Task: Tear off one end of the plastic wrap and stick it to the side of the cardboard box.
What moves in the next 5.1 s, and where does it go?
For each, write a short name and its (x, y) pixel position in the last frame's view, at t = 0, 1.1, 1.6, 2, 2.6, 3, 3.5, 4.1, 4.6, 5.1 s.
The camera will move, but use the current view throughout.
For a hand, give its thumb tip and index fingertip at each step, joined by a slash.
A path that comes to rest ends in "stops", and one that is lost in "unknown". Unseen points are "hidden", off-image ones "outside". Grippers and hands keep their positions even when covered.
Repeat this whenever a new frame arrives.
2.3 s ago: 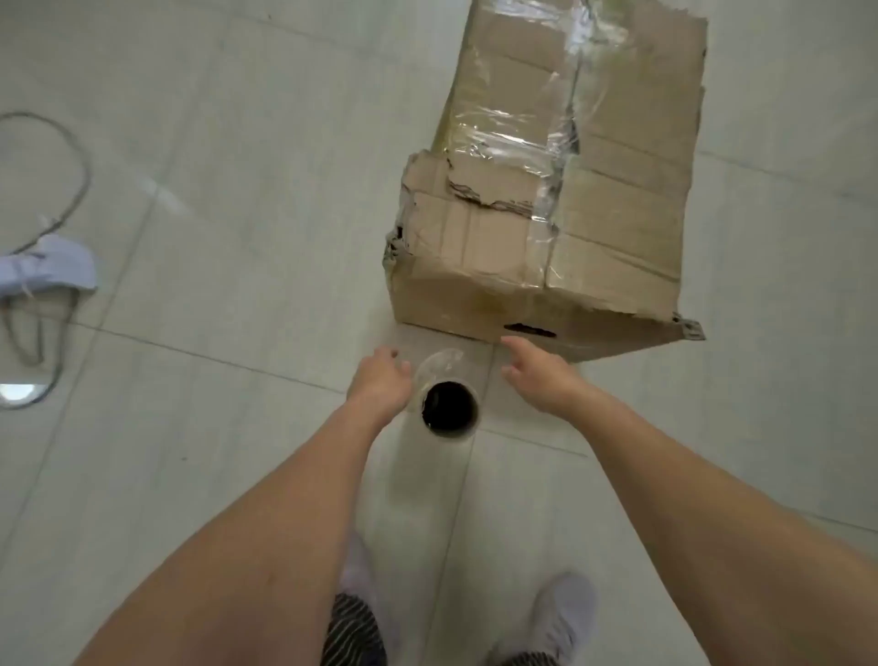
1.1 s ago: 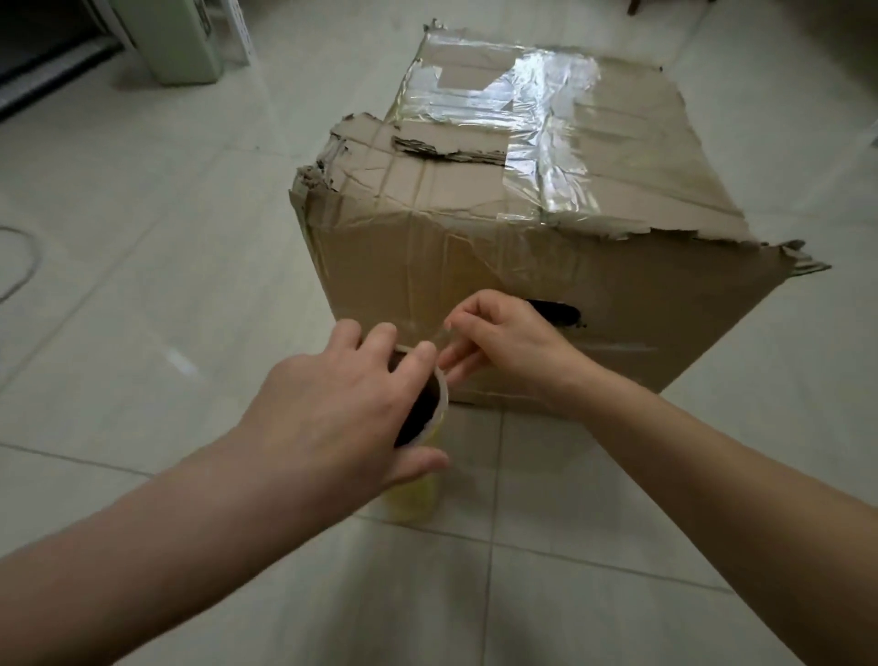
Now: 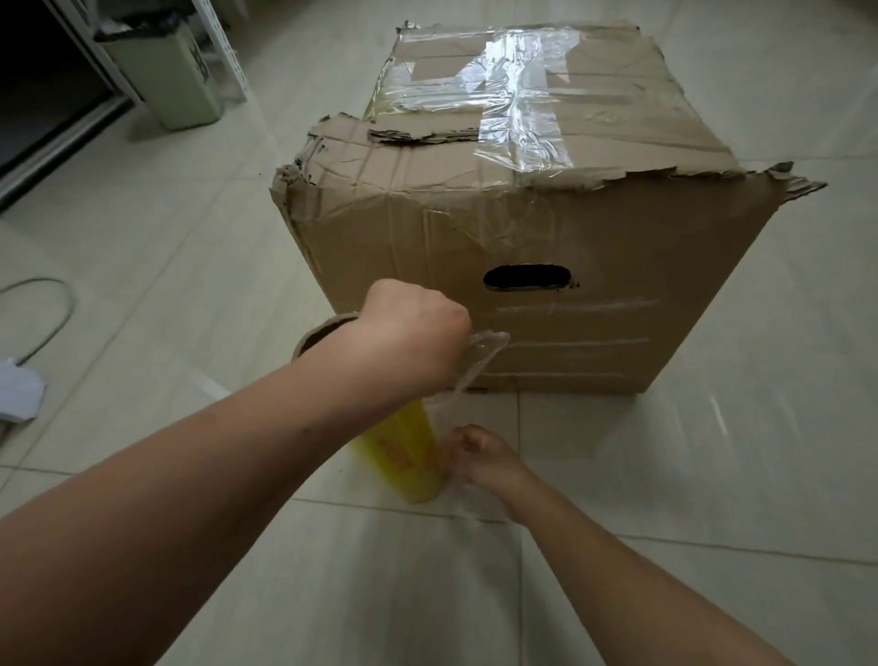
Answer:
yellow roll of plastic wrap: (391, 426) (521, 415) (506, 413) (503, 421) (513, 420) (537, 407) (544, 413) (557, 408) (554, 403) (584, 377)
left hand: (433, 331)/(429, 348) (666, 334)/(583, 343) (668, 297)/(570, 313) (592, 300)/(588, 339) (652, 280)/(632, 327) (650, 273)/(654, 302) (680, 327)/(664, 329) (740, 297)/(694, 334) (759, 358)/(714, 337) (793, 241)/(749, 238)
right hand: (437, 455)/(438, 445) (592, 425)/(584, 427) (593, 419)/(571, 435) (581, 409)/(558, 427) (579, 427)/(574, 424) (627, 420)/(622, 419) (597, 430)/(597, 414) (622, 407)/(617, 405) (623, 408)/(615, 404) (640, 387)/(626, 384)

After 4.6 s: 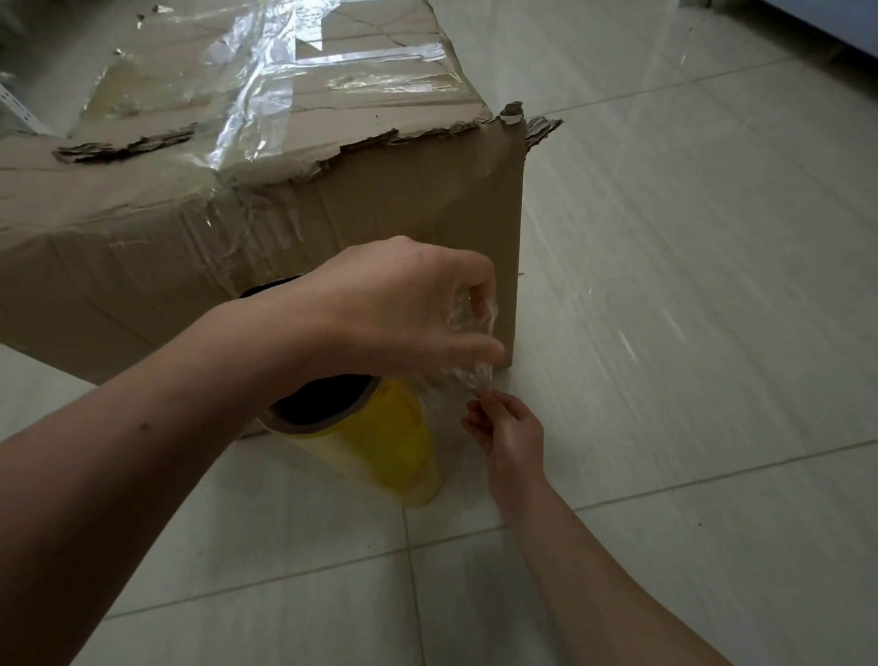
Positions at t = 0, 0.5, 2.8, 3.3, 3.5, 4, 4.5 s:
yellow roll of plastic wrap: (368, 428) (395, 389) (404, 371) (404, 369) (403, 368) (411, 386) (417, 376)
left hand: (525, 336)/(488, 319) (529, 194)/(503, 197) (527, 157)/(532, 126) unknown
right hand: (480, 395)/(474, 392) (494, 367)/(482, 366) (473, 289)/(438, 310) unknown

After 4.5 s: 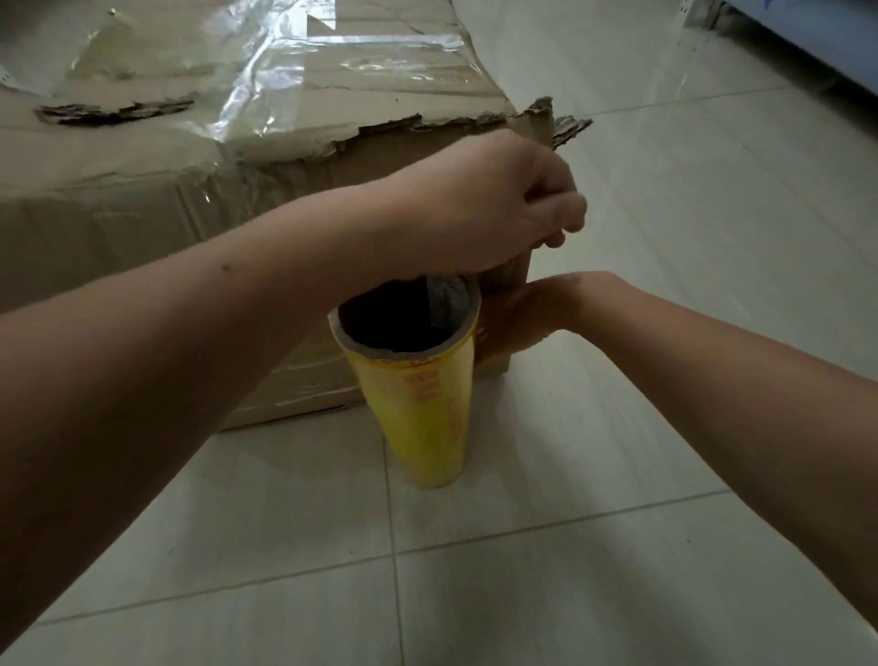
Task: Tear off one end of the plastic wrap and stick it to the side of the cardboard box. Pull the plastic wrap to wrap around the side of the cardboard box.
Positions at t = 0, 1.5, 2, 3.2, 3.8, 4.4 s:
yellow roll of plastic wrap: (417, 378) (384, 384) (370, 407) (568, 499) (419, 503) (428, 480)
left hand: (590, 189)/(584, 216) (384, 410)/(347, 406) (376, 438)/(319, 439) (505, 612)/(488, 651) (382, 623)/(386, 601) (398, 582)/(409, 592)
right hand: (455, 358)/(445, 341) (448, 333)/(466, 345) (454, 332)/(468, 345) (577, 335)/(532, 306) (536, 333)/(510, 352) (530, 289)/(510, 325)

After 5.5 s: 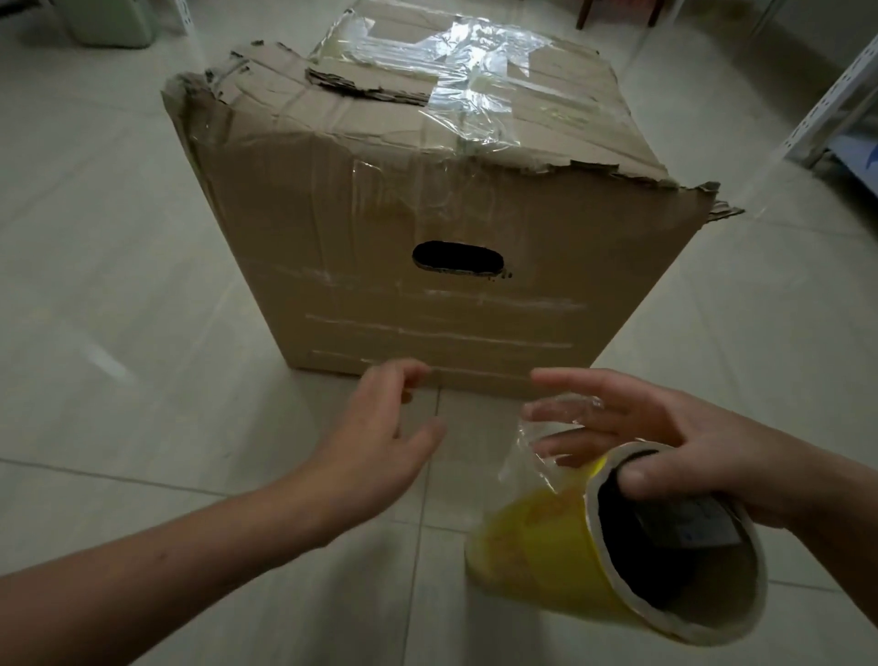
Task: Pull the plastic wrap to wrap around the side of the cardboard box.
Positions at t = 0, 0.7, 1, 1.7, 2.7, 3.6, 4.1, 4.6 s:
yellow roll of plastic wrap: hidden hidden hidden (511, 466) (479, 379) (478, 383) (479, 388) (465, 362)

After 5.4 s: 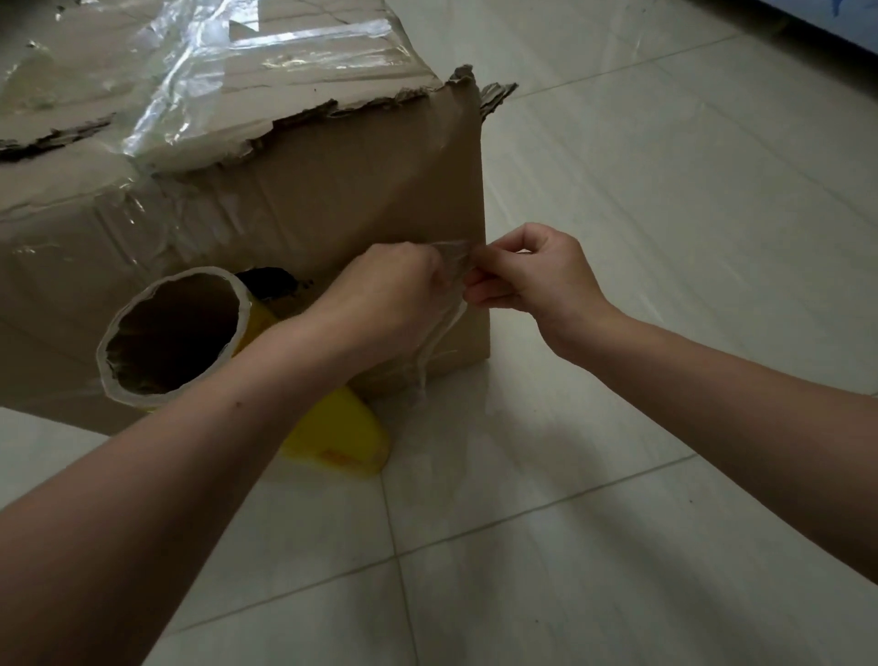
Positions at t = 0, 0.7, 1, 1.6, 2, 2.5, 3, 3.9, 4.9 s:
yellow roll of plastic wrap: (261, 378) (240, 377) (242, 372) (242, 370) (246, 368) (251, 368) (277, 370) stops
left hand: (451, 273)/(450, 294) (436, 261)/(475, 239) (436, 257)/(470, 231) (434, 261)/(471, 230) (440, 262)/(473, 230) (442, 256)/(477, 227) (469, 244)/(488, 227) (454, 346)/(478, 350) (428, 329)/(455, 306)
right hand: (474, 247)/(488, 255) (424, 390)/(424, 385) (447, 406)/(444, 398) (472, 390)/(474, 386) (472, 359)/(469, 357) (473, 356)/(463, 350) (497, 346)/(474, 347) (459, 337)/(460, 343) (470, 329)/(464, 352)

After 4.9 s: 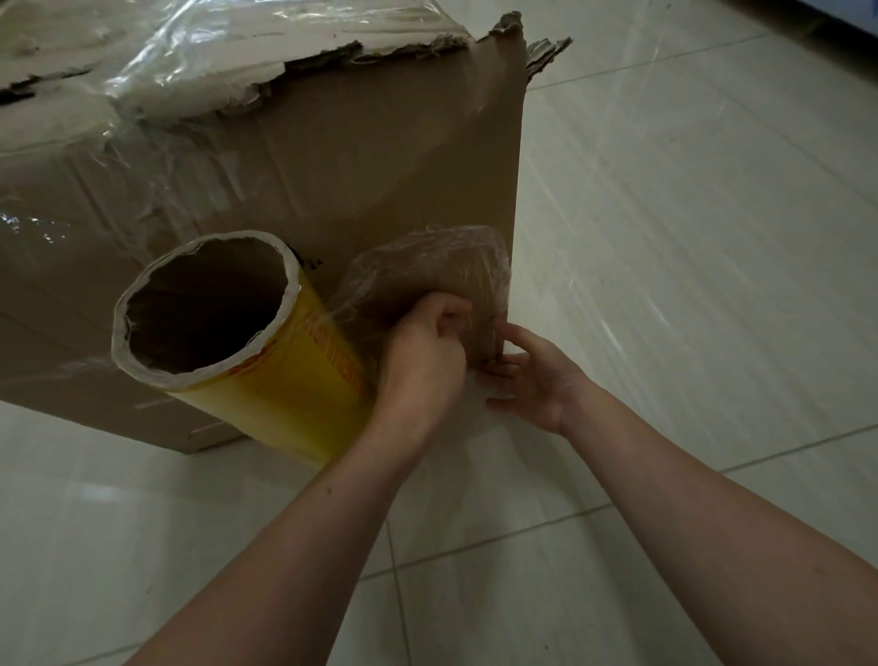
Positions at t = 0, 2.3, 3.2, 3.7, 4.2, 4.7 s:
yellow roll of plastic wrap: (268, 360) (299, 366) (209, 424) (176, 460) (105, 489) outside
left hand: (443, 322)/(472, 298) (474, 347)/(467, 337) (222, 372)/(205, 388) (207, 362)/(171, 398) (157, 457)/(94, 451) (79, 449)/(23, 407)
right hand: (486, 326)/(476, 350) (385, 341)/(393, 346) (407, 356)/(406, 333) (405, 357)/(395, 369) (403, 359)/(386, 347) (403, 360)/(399, 349)

